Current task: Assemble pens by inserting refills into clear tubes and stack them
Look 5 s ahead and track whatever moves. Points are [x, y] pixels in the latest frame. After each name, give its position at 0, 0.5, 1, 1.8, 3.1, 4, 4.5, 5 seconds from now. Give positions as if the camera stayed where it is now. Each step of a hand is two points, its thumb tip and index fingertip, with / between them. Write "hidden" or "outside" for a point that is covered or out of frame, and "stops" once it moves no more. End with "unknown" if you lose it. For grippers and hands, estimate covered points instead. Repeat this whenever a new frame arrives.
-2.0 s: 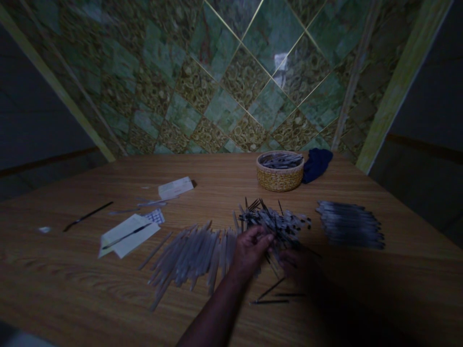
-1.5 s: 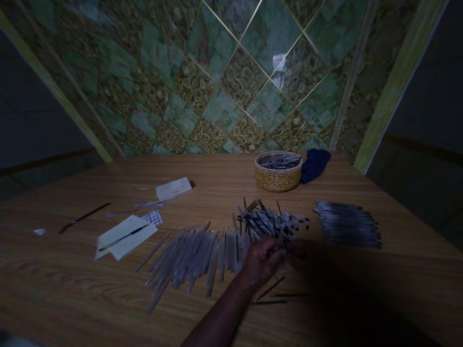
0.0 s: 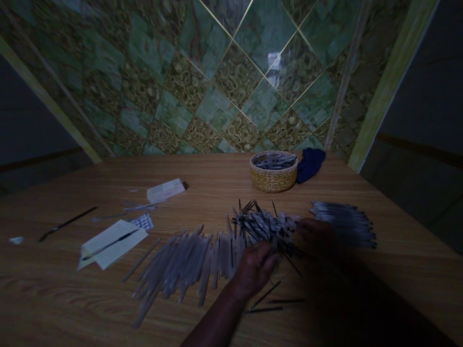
clear pen tube: [272, 253] [273, 249] [274, 250] [281, 253] stops
left hand: [275, 255]/[275, 262] [275, 253]/[275, 260] [276, 255]/[279, 258] [282, 261]/[286, 260] [285, 265]/[291, 262] stops
right hand: [298, 229]/[295, 233] [296, 230]/[293, 232] [295, 232]/[292, 235] [290, 248]/[291, 255] [294, 249]/[297, 253] stops

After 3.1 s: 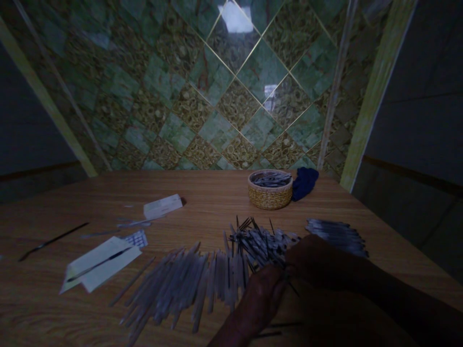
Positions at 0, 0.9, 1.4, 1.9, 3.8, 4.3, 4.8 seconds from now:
clear pen tube: [284, 272] [283, 271] [283, 270] [282, 271] hidden [337, 227] hidden
left hand: [284, 283]/[290, 280] [282, 282]/[290, 278] [282, 282]/[291, 280] [282, 282]/[289, 280] [273, 271]/[276, 257] [240, 249]/[239, 254] [232, 262]/[231, 264]

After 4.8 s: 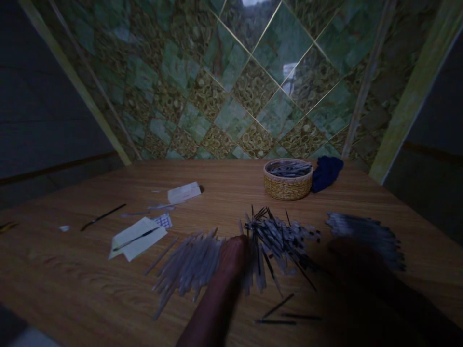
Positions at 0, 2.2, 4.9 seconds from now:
thin black pen refill: [278, 307] [280, 301] [297, 278]
left hand: [246, 247]/[246, 249] [274, 253]/[278, 255] [282, 257]/[285, 259]
right hand: [335, 251]/[329, 255] [291, 292]/[286, 276] [312, 276]/[312, 276]

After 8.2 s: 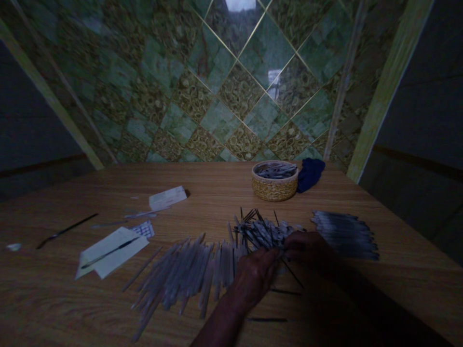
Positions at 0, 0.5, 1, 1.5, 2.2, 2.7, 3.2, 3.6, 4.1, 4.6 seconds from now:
clear pen tube: [279, 253] [281, 256] [284, 270] [284, 276] [283, 280] [282, 278] [281, 276] [283, 277] stops
left hand: [275, 264]/[282, 255] [274, 268]/[282, 262] [277, 281]/[273, 287] [277, 284]/[281, 289] [284, 285]/[290, 285] [280, 285]/[286, 284] [279, 282]/[285, 282] [283, 282]/[288, 284] [286, 283]/[290, 285] [285, 283]/[291, 281]
right hand: [288, 253]/[284, 252] [291, 256]/[285, 257] [301, 271]/[293, 270] [296, 271]/[298, 282] [295, 273]/[298, 286] [294, 269]/[298, 279] [294, 271]/[296, 278] stops

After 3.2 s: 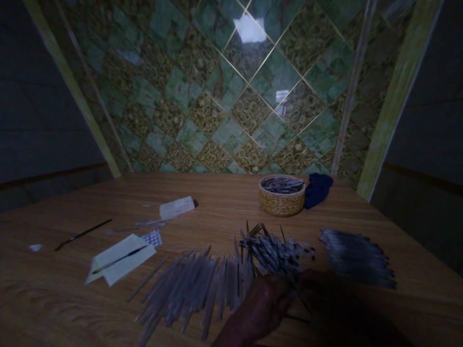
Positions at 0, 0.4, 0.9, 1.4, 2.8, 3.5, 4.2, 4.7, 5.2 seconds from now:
clear pen tube: [289, 296] [291, 298] [292, 298] [294, 298] [296, 288] [296, 289] [300, 294] [352, 249] hidden
left hand: [287, 303]/[293, 303] [291, 303]/[296, 305] [295, 304]/[299, 307] [293, 304]/[300, 303] [291, 296]/[300, 291] [292, 297]/[297, 298] [295, 298]/[296, 308] [286, 285]/[287, 291] [276, 277]/[278, 286]
right hand: [303, 292]/[305, 301] [306, 296]/[303, 301] [304, 296]/[302, 301] [306, 293]/[302, 299] [301, 289]/[299, 295] [304, 280]/[311, 296] [305, 301]/[292, 287] [359, 253]/[354, 254] [357, 259]/[350, 257]

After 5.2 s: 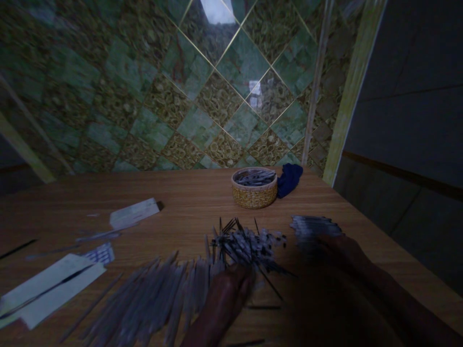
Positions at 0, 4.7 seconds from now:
left hand: [247, 278]/[250, 285] [228, 277]/[231, 281]
right hand: [321, 244]/[316, 242] [326, 248]/[322, 250]

